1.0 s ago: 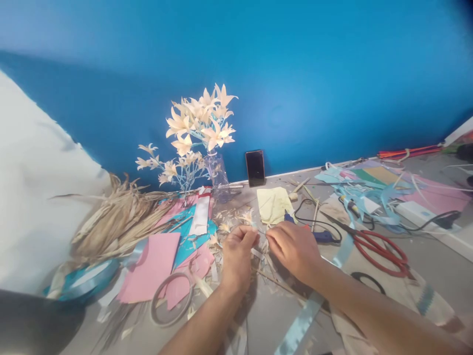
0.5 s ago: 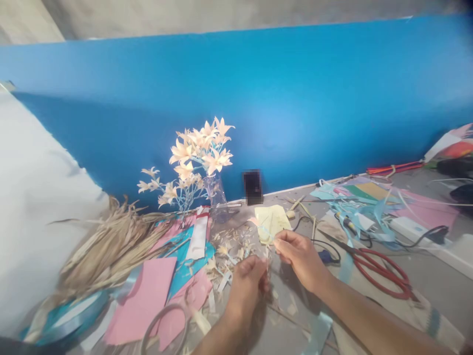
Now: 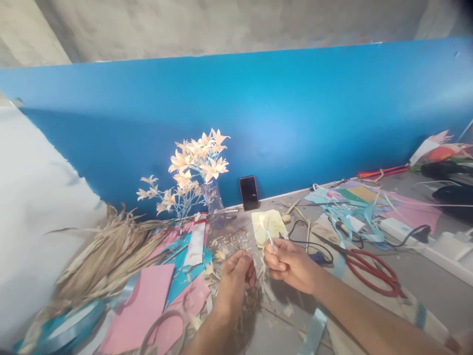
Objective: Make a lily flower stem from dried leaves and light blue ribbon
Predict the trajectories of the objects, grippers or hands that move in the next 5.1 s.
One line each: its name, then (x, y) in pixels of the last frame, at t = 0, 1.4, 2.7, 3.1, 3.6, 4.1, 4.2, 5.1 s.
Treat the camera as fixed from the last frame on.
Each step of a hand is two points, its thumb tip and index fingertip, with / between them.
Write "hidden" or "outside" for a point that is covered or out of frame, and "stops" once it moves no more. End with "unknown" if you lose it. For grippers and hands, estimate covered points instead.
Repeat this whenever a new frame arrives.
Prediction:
single dried-leaf lily with short blue stem: (266, 229) (182, 261) (221, 248) (223, 248) (233, 248) (234, 246) (233, 244) (239, 238)
branched lily sprig with blue-wrapped stem: hidden (240, 284) (246, 240) (248, 243) (246, 244) (244, 248) (245, 248) (244, 253)
left hand: (253, 252)/(250, 275) (201, 274)/(197, 283) (239, 255)/(235, 259) (243, 255)/(237, 257) (242, 255)/(238, 258) (239, 256)/(237, 258) (239, 256)/(236, 258) (243, 259)/(240, 260)
right hand: (271, 249)/(274, 257) (249, 290)/(264, 300) (250, 263)/(259, 272) (251, 262)/(261, 270) (250, 260)/(257, 267) (247, 258)/(254, 264) (247, 258)/(253, 263) (243, 251)/(244, 256)

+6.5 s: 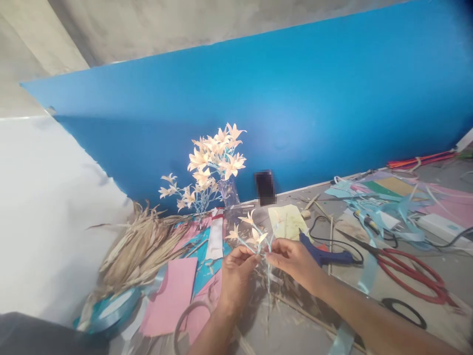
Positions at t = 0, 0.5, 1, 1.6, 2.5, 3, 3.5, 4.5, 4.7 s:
single dried-leaf lily with short blue stem: (257, 240) (264, 243) (267, 245) (267, 243) (259, 249) (263, 248) (269, 241) (254, 241) (263, 248)
branched lily sprig with blue-wrapped stem: (262, 250) (264, 252) (266, 257) (267, 257) (269, 257) (270, 257) (270, 253) stops
left hand: (261, 256)/(256, 259) (266, 258)/(262, 257) (256, 258)/(259, 264) (269, 260)/(267, 264) (261, 256)/(257, 253) (269, 259)/(269, 265) (267, 257)/(269, 270) (263, 257)/(263, 270) (263, 257)/(261, 270)

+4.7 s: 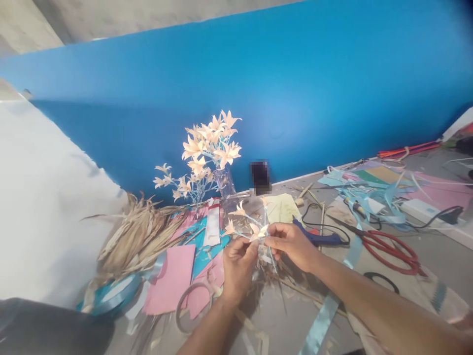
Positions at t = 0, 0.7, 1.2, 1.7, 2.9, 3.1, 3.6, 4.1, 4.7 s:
single dried-leaf lily with short blue stem: (258, 233) (257, 227) (275, 239) (273, 224) (275, 230) (280, 225) (278, 228) (280, 232) (276, 236)
left hand: (258, 241)/(256, 252) (260, 241)/(259, 246) (255, 239)/(255, 248) (252, 236)/(250, 242) (262, 246)/(251, 243) (261, 246)/(251, 244) (264, 247)/(253, 245) (263, 245)/(257, 244) (258, 244)/(262, 250)
right hand: (263, 240)/(269, 243) (262, 242)/(269, 239) (262, 242)/(267, 250) (265, 234)/(271, 239) (264, 240)/(270, 246) (269, 231)/(273, 238) (265, 236)/(269, 244) (267, 239)/(272, 241) (264, 243)/(270, 245)

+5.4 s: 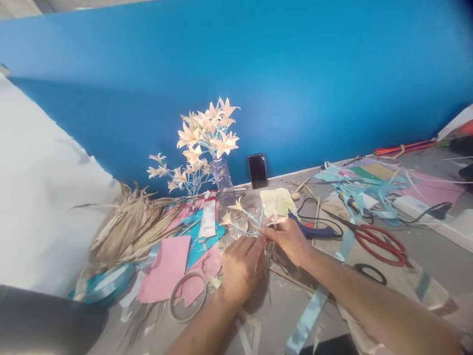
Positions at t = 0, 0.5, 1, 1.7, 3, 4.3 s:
single dried-leaf lily with short blue stem: (276, 221) (275, 221) (271, 238) (261, 225) (262, 223) (260, 227)
branched lily sprig with blue-wrapped stem: (259, 228) (260, 233) (251, 232) (253, 232) (248, 230) (244, 224)
left hand: (265, 250)/(269, 245) (259, 234)/(261, 241) (256, 234)/(253, 242) (255, 234)/(251, 243) (252, 232)/(249, 237) (248, 226)/(243, 227)
right hand: (258, 231)/(265, 234) (262, 232)/(265, 234) (256, 237)/(258, 233) (261, 233)/(264, 238) (260, 233)/(260, 235) (255, 237)/(259, 245)

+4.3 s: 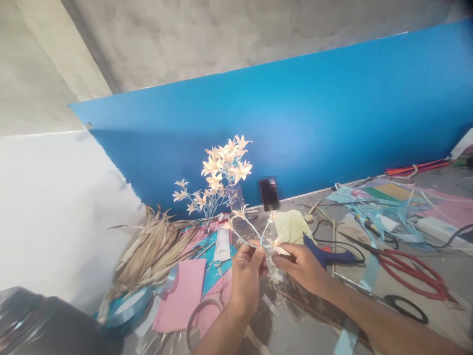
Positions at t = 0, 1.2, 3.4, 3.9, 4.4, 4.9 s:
single dried-leaf lily with short blue stem: (277, 248) (277, 245) (174, 260) (265, 256) (268, 263) (171, 315)
branched lily sprig with blue-wrapped stem: (261, 245) (266, 248) (173, 244) (246, 260) (258, 267) (177, 292)
left hand: (266, 246)/(260, 247) (271, 252)/(267, 259) (202, 272)/(190, 284) (251, 266)/(246, 271) (267, 272)/(264, 287) (192, 311)/(188, 328)
right hand: (273, 258)/(277, 268) (280, 247)/(291, 266) (279, 263)/(269, 245) (277, 259)/(280, 269) (274, 276)/(278, 286) (268, 271)/(279, 288)

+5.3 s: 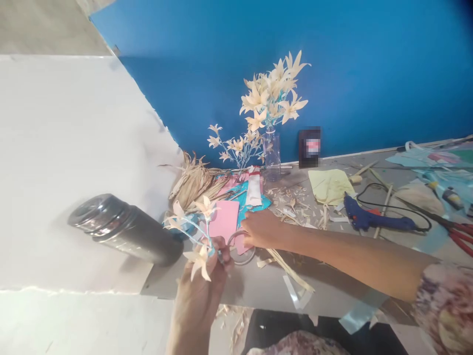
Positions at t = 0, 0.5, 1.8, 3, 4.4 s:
single dried-leaf lily with short blue stem: (199, 260) (271, 199) (289, 193) (296, 195) (302, 195)
branched lily sprig with blue-wrapped stem: (201, 232) (266, 185) (286, 195) (293, 195) (292, 201)
roll of white tape: (241, 248) (309, 205) (316, 218) (316, 239) (315, 240)
left hand: (218, 248)/(217, 248) (281, 204)/(281, 206) (297, 208)/(288, 216) (303, 207)/(291, 211) (302, 206)/(289, 209)
right hand: (245, 235)/(251, 235) (317, 191)/(316, 195) (329, 213)/(319, 210) (330, 197)/(326, 201) unknown

